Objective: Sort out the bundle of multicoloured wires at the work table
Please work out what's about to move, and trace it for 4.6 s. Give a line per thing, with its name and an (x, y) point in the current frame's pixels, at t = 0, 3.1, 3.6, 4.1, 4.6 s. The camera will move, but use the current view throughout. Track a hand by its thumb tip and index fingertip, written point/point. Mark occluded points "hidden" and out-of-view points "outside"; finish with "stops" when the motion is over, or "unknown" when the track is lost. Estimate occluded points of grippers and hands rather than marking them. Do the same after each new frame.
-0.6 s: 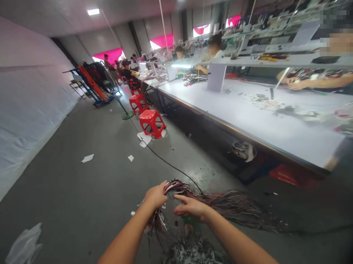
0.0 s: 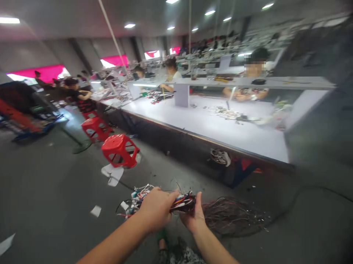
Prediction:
large bundle of multicoloured wires: (188, 203) hidden (135, 97) (137, 92) (137, 92)

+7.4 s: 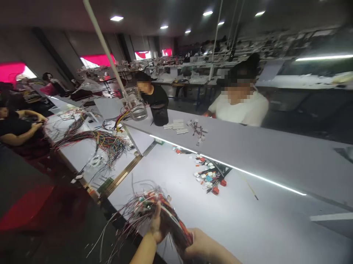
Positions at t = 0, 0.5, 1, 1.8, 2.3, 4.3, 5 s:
large bundle of multicoloured wires: (172, 222) (275, 244) outside outside outside outside outside
short yellow wire: (253, 191) (253, 191) (253, 191) (253, 191) (253, 191) (268, 197) hidden
left hand: (165, 203)/(173, 205) (214, 179)/(220, 151) outside (313, 254)/(323, 229) (256, 185)/(259, 165) (246, 154)/(241, 148) (247, 155)/(241, 148)
right hand: (188, 256)/(184, 246) outside/(280, 212) unknown

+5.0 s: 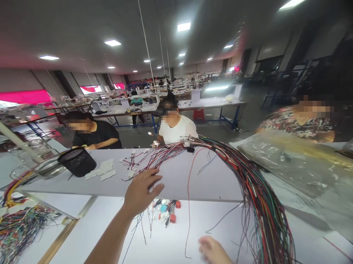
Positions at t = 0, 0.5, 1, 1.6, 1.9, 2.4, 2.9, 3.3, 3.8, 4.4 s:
large bundle of multicoloured wires: (234, 158) (234, 158) (208, 146) (232, 161) (232, 161) (232, 161) (232, 161) (234, 162) (232, 161) (222, 163)
small bunch of wires with white connectors: hidden hidden hidden (209, 121) (231, 90) (182, 245) (159, 252) (159, 245) outside outside
left hand: (162, 186)/(162, 179) (162, 187)/(162, 178) (160, 186)/(161, 180) (159, 190)/(161, 180) (161, 193)/(162, 180) (166, 238)/(178, 221) (159, 212)/(165, 205) (159, 208)/(166, 201) (163, 228)/(176, 220) outside
right hand: (197, 243)/(195, 242) (232, 185)/(224, 183) (202, 144)/(204, 141) (208, 117)/(211, 117) (220, 98)/(217, 103) outside/(184, 235) (222, 175)/(218, 172) (206, 152)/(207, 151) (208, 152)/(210, 151) (204, 161)/(196, 153)

